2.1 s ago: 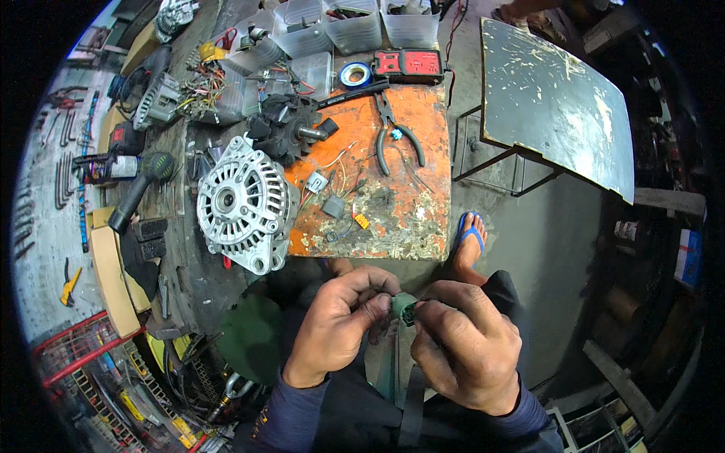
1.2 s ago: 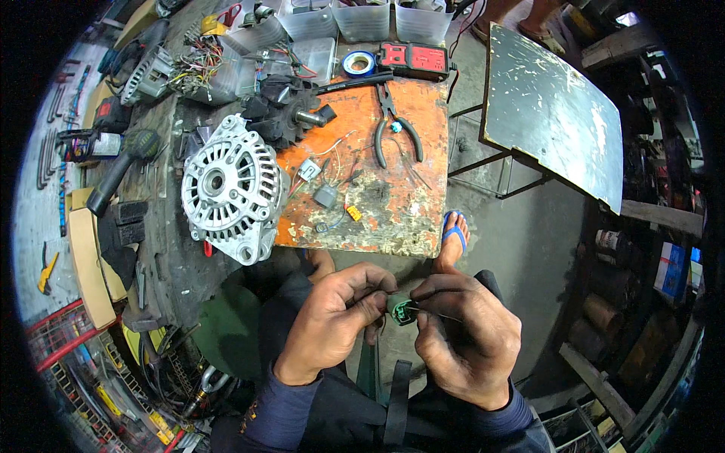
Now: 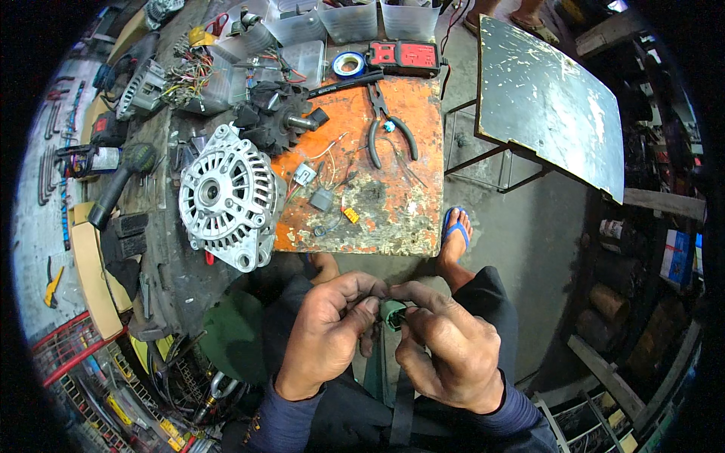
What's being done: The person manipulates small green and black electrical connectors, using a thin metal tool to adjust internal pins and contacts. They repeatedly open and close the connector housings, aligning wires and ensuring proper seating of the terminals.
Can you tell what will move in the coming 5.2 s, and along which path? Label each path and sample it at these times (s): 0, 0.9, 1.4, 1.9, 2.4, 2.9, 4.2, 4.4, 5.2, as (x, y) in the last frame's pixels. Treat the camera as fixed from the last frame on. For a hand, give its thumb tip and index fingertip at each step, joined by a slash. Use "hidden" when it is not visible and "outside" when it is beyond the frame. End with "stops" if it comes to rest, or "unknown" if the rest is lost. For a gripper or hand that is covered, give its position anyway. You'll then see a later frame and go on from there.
green connector housing: (393, 314) (372, 192) stops
dark gray connector with wires: (322, 199) (322, 199) (322, 199) (326, 199) (338, 371) outside (263, 353) (282, 343) (323, 367)
thin metal pick: (406, 318) (415, 219) (417, 179) (417, 179) (417, 179) hidden hidden hidden hidden
short wire with metal terminal: hidden (348, 271) (370, 267) (422, 255) (454, 386) outside hidden hidden hidden
left hand: (378, 300)/(388, 294) (341, 277)/(352, 269) (356, 278)/(375, 264) (332, 208)/(314, 180) (348, 377)/(312, 345) outside (287, 361)/(261, 333) (294, 347)/(270, 323) (337, 372)/(323, 349)
right hand: (406, 333)/(414, 322) (377, 204)/(384, 186) (371, 281)/(370, 267) (424, 266)/(428, 254) (451, 401)/(460, 382) outside (336, 211)/(332, 189) (412, 201)/(403, 178) (496, 268)/(488, 247)

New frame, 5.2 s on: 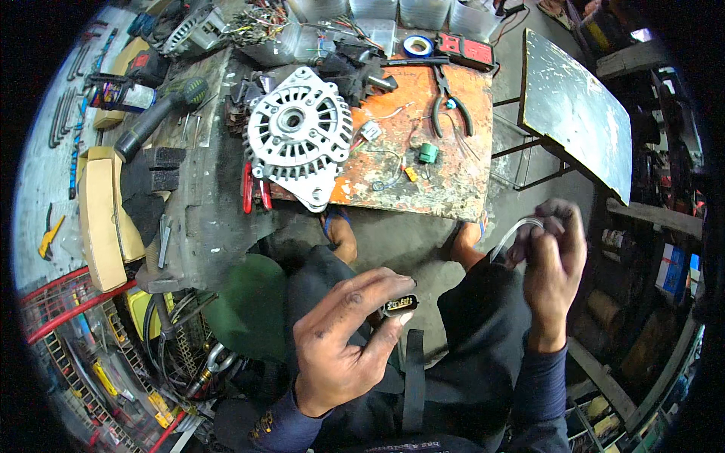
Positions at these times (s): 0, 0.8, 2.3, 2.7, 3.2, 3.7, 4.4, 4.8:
dark gray connector with wires: (399, 305) (473, 331) (475, 336) (478, 341) (469, 335) (472, 332) (476, 315) (472, 324)
thin metal pick: hidden (522, 356) (508, 357) (505, 357) (491, 348) (496, 347) (504, 313) (505, 328)
left hand: (405, 315)/(400, 285) (455, 339)/(467, 305) (442, 343)/(468, 313) (428, 347)/(476, 315) (447, 344)/(450, 303) (438, 344)/(416, 310) (437, 320)/(417, 293) (439, 336)/(442, 315)
right hand: (541, 228)/(535, 210) (482, 356)/(514, 346) (472, 359)/(503, 353) (472, 360)/(493, 333) (467, 361)/(482, 328) (467, 356)/(486, 323) (475, 323)/(476, 301) (470, 339)/(479, 310)

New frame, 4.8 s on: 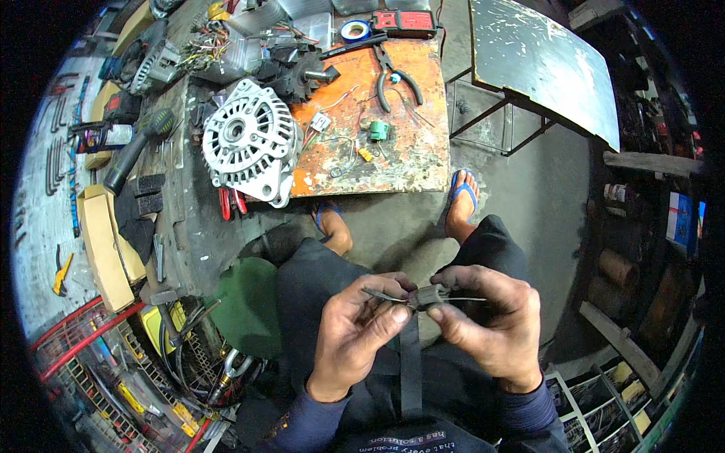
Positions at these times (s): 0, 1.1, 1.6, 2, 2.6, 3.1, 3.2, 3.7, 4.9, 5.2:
thin metal pick: (464, 299) (455, 330) (452, 319) (455, 319) (451, 304) (454, 322) (455, 320) (447, 315) stops
left hand: (399, 313)/(403, 291) (400, 310)/(394, 293) (408, 304)/(401, 289) (413, 301)/(405, 285) (411, 300)/(404, 286) (408, 305)/(401, 292) (409, 303)/(404, 290) stops
right hand: (433, 314)/(441, 282) (434, 327)/(456, 321) (437, 321)/(460, 314) (438, 317)/(461, 314) (433, 319)/(455, 313) (433, 323)/(453, 313) (436, 320)/(456, 316) (436, 320)/(456, 321) stops

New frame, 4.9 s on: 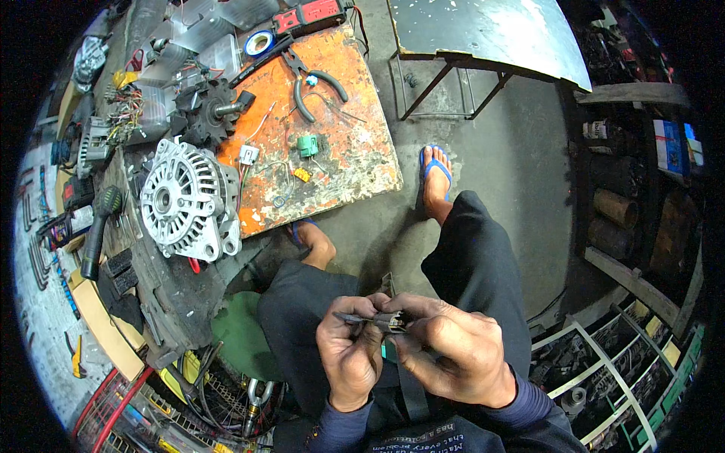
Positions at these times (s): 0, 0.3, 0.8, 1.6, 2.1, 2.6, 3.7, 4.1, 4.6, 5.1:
dark gray connector with wires: (390, 322) (390, 318) (403, 300) (391, 326) (379, 335) (396, 332) (383, 331) stops
thin metal pick: (415, 336) (415, 333) (442, 307) (416, 335) hidden hidden (419, 355) (422, 350) (412, 350) (403, 348)
left hand: (380, 323)/(368, 312) (381, 317)/(373, 308) (388, 310)/(383, 303) (387, 334)/(379, 321) (373, 334)/(370, 320) (385, 340)/(387, 315) (380, 332)/(368, 318) stops
right hand: (396, 346)/(418, 341) (399, 338)/(423, 337) (410, 313)/(434, 311) (400, 344)/(423, 335) (402, 349)/(407, 314) (385, 347)/(390, 315) (403, 361)/(421, 347) (399, 352)/(419, 340) (390, 354)/(413, 339) (396, 350)/(410, 347)

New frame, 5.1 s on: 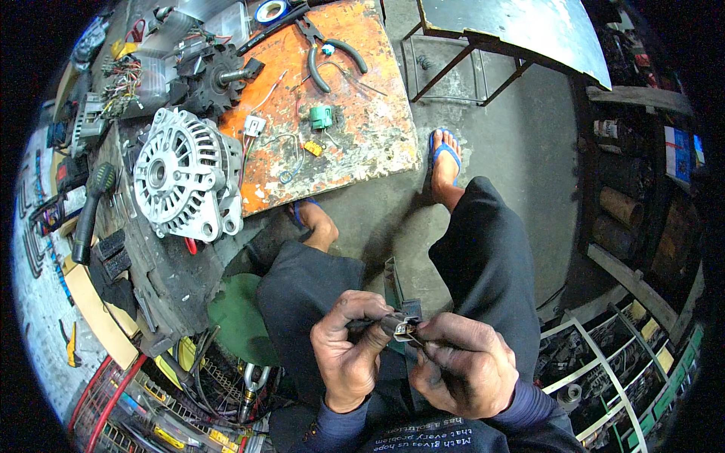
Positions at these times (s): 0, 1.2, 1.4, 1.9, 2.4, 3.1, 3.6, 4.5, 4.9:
dark gray connector with wires: (400, 327) (402, 326) (399, 322) (407, 315) (413, 314) (421, 303) (420, 305) (413, 327) (410, 325)
thin metal pick: (423, 345) (430, 339) (425, 336) (438, 330) (448, 327) (460, 315) (457, 312) (446, 337) (435, 338)
left hand: (397, 323)/(385, 314) (394, 318)/(387, 308) (394, 316)/(388, 307) (396, 315)/(393, 303) (400, 315)/(400, 302) (398, 306)/(400, 292) (400, 311)/(400, 297) (397, 324)/(386, 315) (399, 326)/(390, 309)
right hand: (414, 347)/(432, 344) (422, 342)/(438, 339) (415, 348)/(423, 329) (416, 335)/(436, 330) (421, 328)/(444, 322) (426, 321)/(450, 313) (428, 318)/(452, 313) (416, 341)/(425, 300) (420, 348)/(421, 300)

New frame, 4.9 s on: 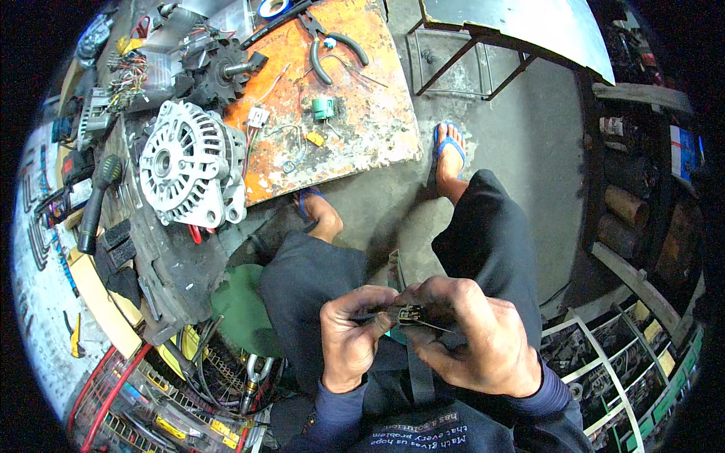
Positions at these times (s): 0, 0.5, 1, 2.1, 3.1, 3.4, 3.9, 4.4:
dark gray connector with wires: (409, 314) (403, 316) (402, 326) (415, 314) (404, 324) (416, 331) (422, 331) (426, 323)
thin metal pick: (433, 326) (429, 325) (438, 346) (435, 320) (435, 301) (435, 294) (426, 293) (433, 288)
left hand: (399, 315)/(391, 298) (395, 319)/(385, 306) (404, 320)/(394, 310) (403, 307)/(403, 296) (383, 326)/(385, 306) (396, 340)/(396, 316) (403, 331)/(399, 320) (421, 326)/(417, 310)
right hand: (419, 337)/(419, 287) (416, 335)/(422, 304) (425, 344)/(435, 337) (427, 336)/(419, 301) (428, 343)/(418, 301) (412, 352)/(417, 315) (405, 347)/(416, 312) (413, 339)/(423, 306)

